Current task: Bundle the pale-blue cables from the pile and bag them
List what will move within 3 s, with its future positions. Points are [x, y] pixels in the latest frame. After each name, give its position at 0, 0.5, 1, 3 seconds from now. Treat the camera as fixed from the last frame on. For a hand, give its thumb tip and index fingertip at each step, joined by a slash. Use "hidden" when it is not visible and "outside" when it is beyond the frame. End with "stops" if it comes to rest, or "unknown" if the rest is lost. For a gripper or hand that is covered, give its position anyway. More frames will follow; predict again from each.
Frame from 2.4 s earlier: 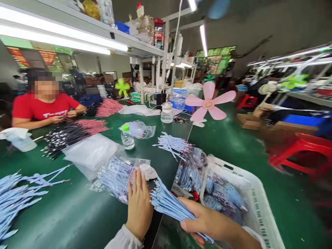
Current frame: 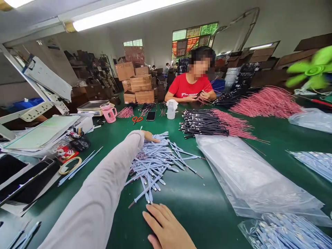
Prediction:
clear bag of pale-blue cables with red wires: [288, 234] [288, 234] [288, 234] outside
loose pile of pale-blue cables: [156, 159] [154, 181] [151, 216] [155, 215]
left hand: [159, 139]/[152, 137] [154, 176]/[159, 167] outside/[170, 220] [128, 222]/[129, 221]
right hand: [150, 246]/[140, 222] [164, 213]/[154, 201] outside unknown

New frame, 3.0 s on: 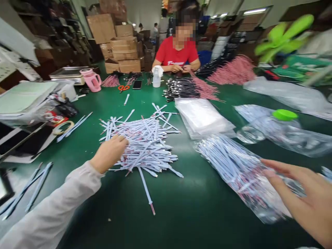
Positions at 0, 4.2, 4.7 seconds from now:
clear bottle with green lid: [267, 127] [213, 149] [198, 147]
white wiping cloth: hidden [242, 141] [220, 194]
clear bag of pale-blue cables with red wires: [244, 174] [240, 189] [240, 189]
single pale-blue cable: hidden [184, 242] [182, 233]
left hand: [125, 146]/[126, 147] outside outside
right hand: [265, 174]/[261, 163] [213, 143]/[227, 127] [205, 177]/[200, 169]

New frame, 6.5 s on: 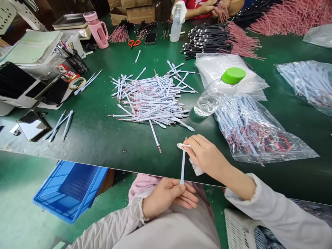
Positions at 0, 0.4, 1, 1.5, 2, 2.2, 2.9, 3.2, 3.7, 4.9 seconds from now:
white wiping cloth: [192, 160] [193, 167] [207, 156] [190, 175] [191, 180] [187, 185] [193, 177] [188, 171] [215, 151] [224, 125]
single pale-blue cable: [183, 164] [183, 164] [189, 154] [188, 152] [182, 161] [183, 160] [183, 162] [183, 161] [185, 161] [201, 129]
left hand: [189, 183]/[196, 192] [188, 184]/[195, 192] [192, 185]/[197, 194] [192, 185]/[199, 190] [191, 188]/[196, 196] [185, 192]/[190, 193] [192, 184]/[196, 193] [190, 183]/[195, 192] [183, 183]/[188, 193] [145, 103]/[142, 104]
right hand: [185, 149]/[186, 152] [185, 154]/[185, 158] [202, 144]/[202, 143] [192, 169]/[188, 170] [195, 179]/[189, 182] [193, 180]/[187, 182] [186, 158]/[182, 162] [187, 161]/[184, 166] [211, 138]/[208, 135] [201, 113]/[195, 110]

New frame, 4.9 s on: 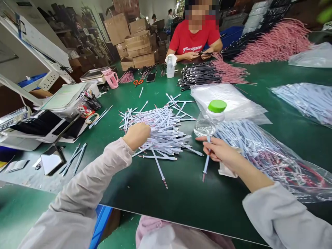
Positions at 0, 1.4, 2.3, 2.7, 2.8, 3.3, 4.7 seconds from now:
single pale-blue cable: [207, 159] [206, 153] [196, 155] [198, 153] [198, 154] hidden hidden
small bunch of pale-blue cables: hidden [201, 151] [192, 153] [194, 152] [194, 152] [198, 155] [201, 154]
left hand: [148, 136]/[146, 137] [174, 150]/[174, 155] [187, 155]/[188, 158] [187, 159]/[188, 162] [187, 159]/[188, 162] [187, 159]/[191, 165] [189, 167]/[193, 169]
right hand: [203, 144]/[197, 139] [197, 136]/[200, 139] [189, 140]/[187, 143] [190, 139]/[192, 144] [191, 138]/[192, 144] [192, 138]/[191, 142] [186, 142]/[191, 148]

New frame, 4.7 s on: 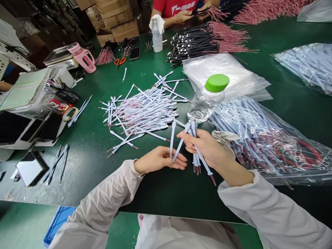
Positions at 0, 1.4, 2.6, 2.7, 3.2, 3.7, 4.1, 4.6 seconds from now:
small bunch of pale-blue cables: [196, 147] [193, 146] [206, 144] [207, 143] [199, 146] [198, 145] [196, 145] [192, 149]
left hand: [183, 162]/[188, 162] [172, 147]/[170, 154] [157, 116]/[154, 117] [158, 120]/[155, 119] [174, 142]/[172, 143] [183, 154]/[183, 151] [183, 156]/[187, 154] [186, 158]/[187, 158]
right hand: [179, 133]/[184, 139] [189, 123]/[188, 131] [200, 124]/[200, 123] [201, 124]/[202, 121] [190, 125]/[183, 126] [190, 125]/[186, 127] [183, 131]/[192, 137] [178, 135]/[183, 140]

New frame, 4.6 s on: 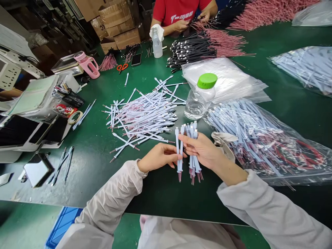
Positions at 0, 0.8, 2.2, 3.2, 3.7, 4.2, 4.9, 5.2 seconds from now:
small bunch of pale-blue cables: [192, 150] [191, 149] [194, 146] [196, 151] [194, 148] [208, 136] [213, 134] [200, 143]
left hand: [187, 159]/[188, 159] [150, 122]/[148, 116] [179, 146]/[180, 148] [176, 142]/[178, 142] [180, 149]/[184, 150] [181, 151]/[183, 154] [182, 151]/[181, 157] [181, 146]/[185, 155]
right hand: [179, 137]/[184, 141] [184, 131]/[182, 134] [185, 131]/[183, 133] [184, 131]/[181, 137] [182, 133]/[185, 136] [196, 122]/[205, 130] [200, 121]/[206, 126] [189, 127]/[187, 131]

